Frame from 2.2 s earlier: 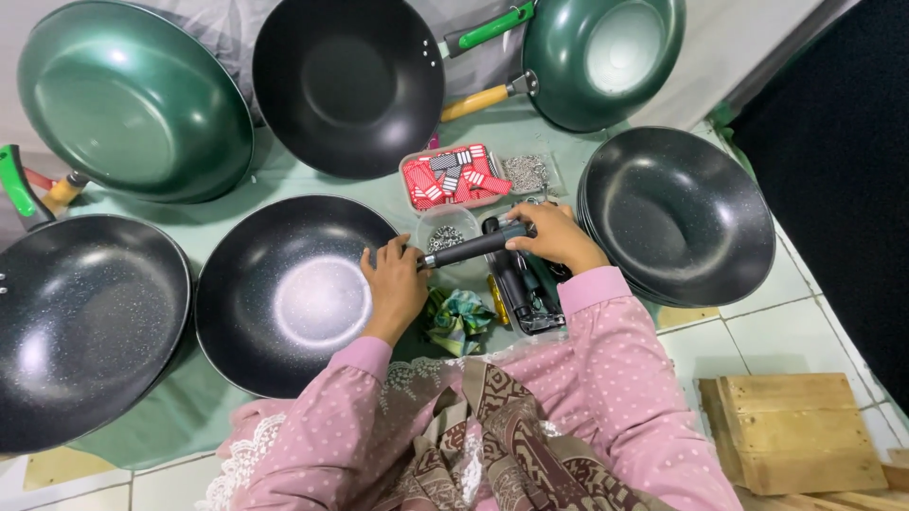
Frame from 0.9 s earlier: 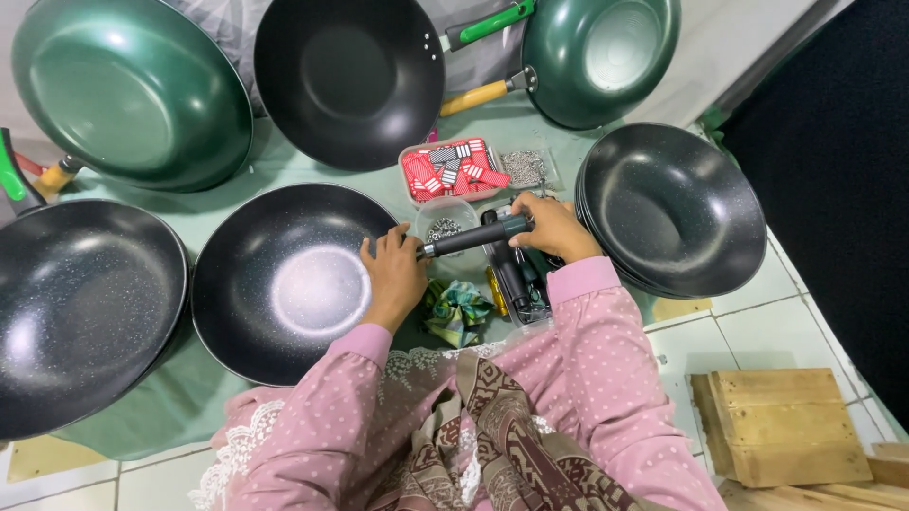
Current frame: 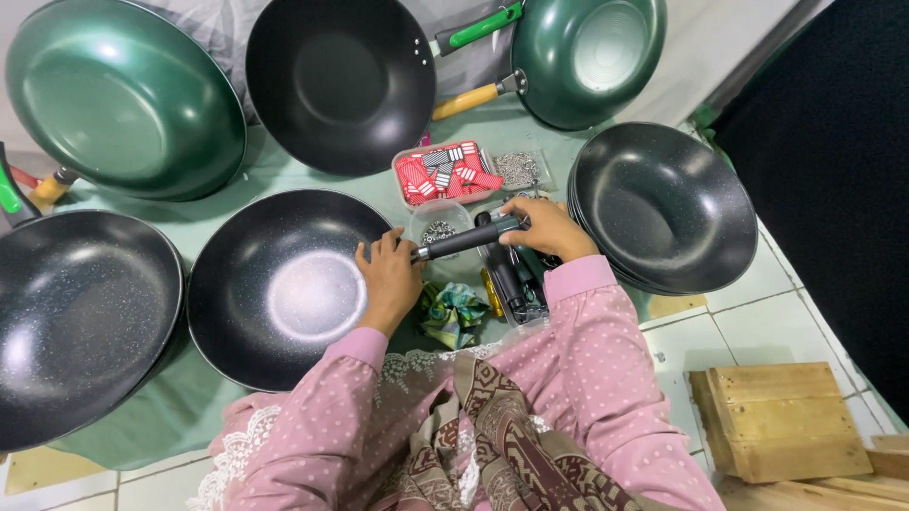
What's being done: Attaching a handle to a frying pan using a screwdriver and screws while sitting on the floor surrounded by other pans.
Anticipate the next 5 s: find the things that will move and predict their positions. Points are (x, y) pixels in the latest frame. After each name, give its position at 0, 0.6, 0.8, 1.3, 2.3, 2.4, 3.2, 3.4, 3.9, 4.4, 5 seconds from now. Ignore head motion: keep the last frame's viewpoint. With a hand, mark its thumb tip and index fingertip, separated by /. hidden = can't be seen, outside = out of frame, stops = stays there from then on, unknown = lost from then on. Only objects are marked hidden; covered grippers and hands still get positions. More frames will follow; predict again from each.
right hand: (502, 241)/(503, 216) (501, 243)/(505, 212) (506, 247)/(507, 220) (505, 247)/(506, 218) (503, 232)/(506, 221) (508, 223)/(509, 216) (527, 209)/(527, 205) (530, 208)/(529, 206) (527, 208)/(528, 206) (526, 212)/(525, 209) (510, 238)/(509, 214)

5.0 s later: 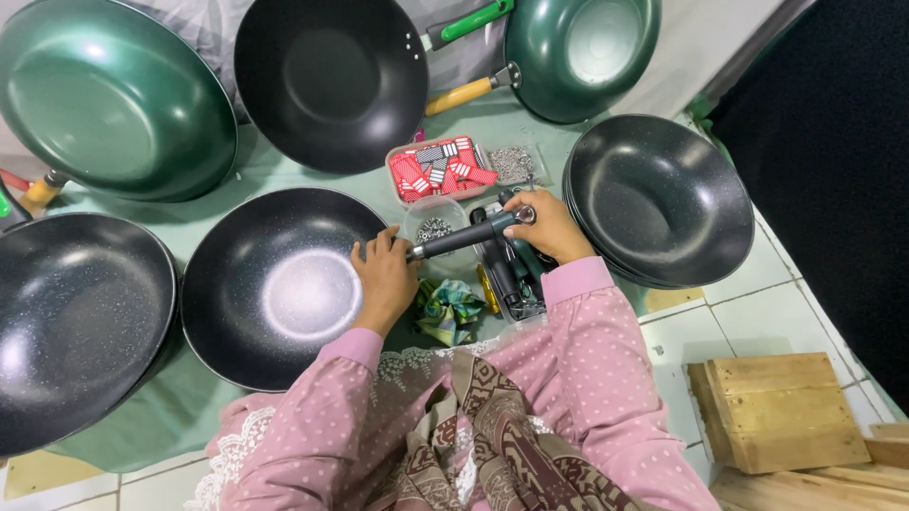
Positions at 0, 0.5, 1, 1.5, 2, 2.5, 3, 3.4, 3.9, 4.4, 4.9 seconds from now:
right hand: (507, 235)/(506, 211) (504, 231)/(507, 210) (502, 222)/(506, 217) (518, 211)/(515, 214) (519, 213)/(516, 218) (519, 215)/(517, 209) (522, 222)/(516, 206) (520, 210)/(523, 231) (522, 229)/(519, 207) (524, 218)/(520, 216) (526, 230)/(524, 217)

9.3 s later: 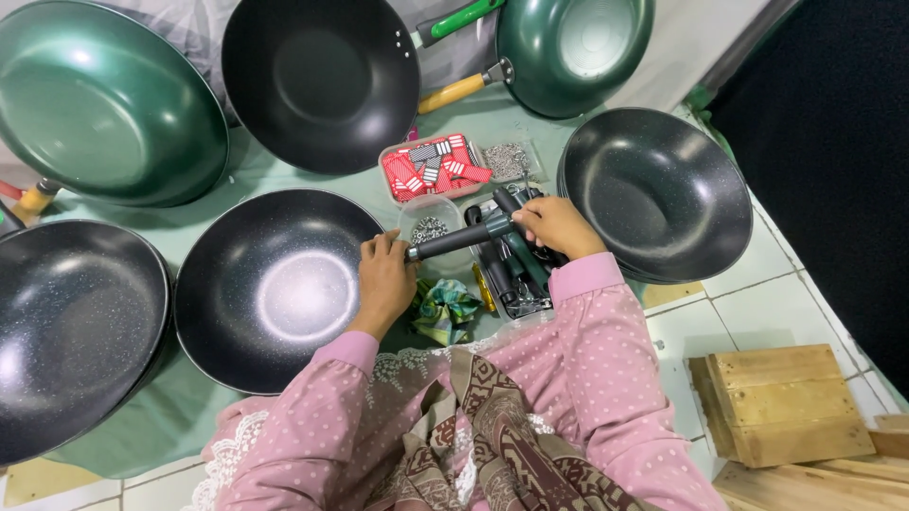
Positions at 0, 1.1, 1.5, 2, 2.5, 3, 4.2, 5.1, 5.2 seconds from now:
right hand: (521, 219)/(520, 227) (520, 221)/(520, 227) (517, 220)/(518, 226) (517, 223)/(519, 229) (520, 223)/(518, 230) (520, 228)/(524, 237) (517, 228)/(510, 206) stops

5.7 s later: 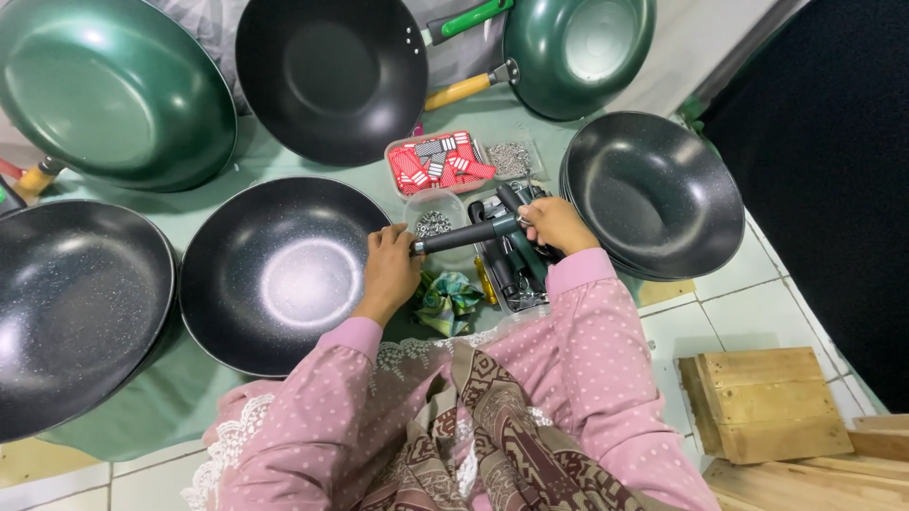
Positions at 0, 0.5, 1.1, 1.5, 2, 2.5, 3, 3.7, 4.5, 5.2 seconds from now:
right hand: (525, 212)/(524, 225) (525, 214)/(527, 224) (521, 210)/(521, 214) (523, 222)/(528, 209) (526, 219)/(527, 220) (527, 231)/(527, 219) (524, 222)/(524, 216) (525, 221)/(525, 224) (522, 231)/(524, 216) (524, 218)/(523, 216)

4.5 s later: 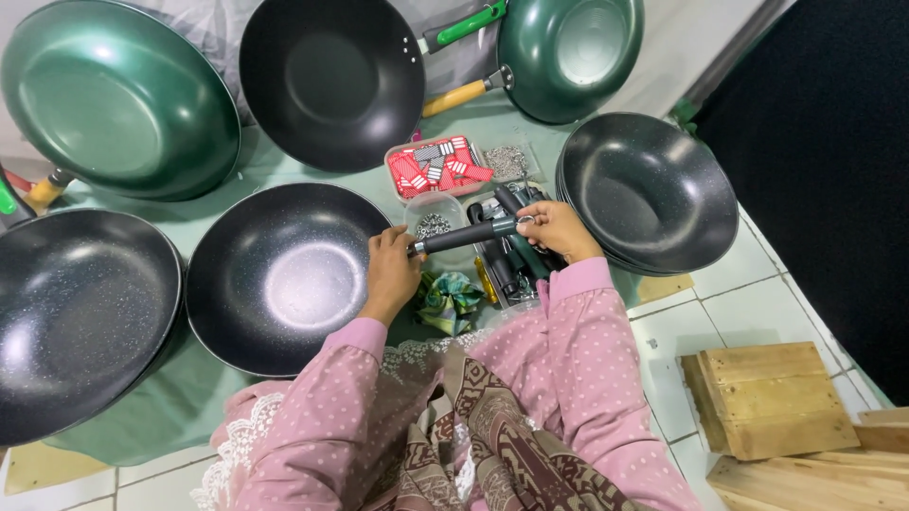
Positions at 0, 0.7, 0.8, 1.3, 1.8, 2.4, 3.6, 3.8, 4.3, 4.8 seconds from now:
right hand: (520, 229)/(522, 215) (522, 217)/(521, 215) (519, 218)/(519, 214) (518, 226)/(518, 212) (522, 220)/(522, 233) (520, 217)/(520, 213) stops

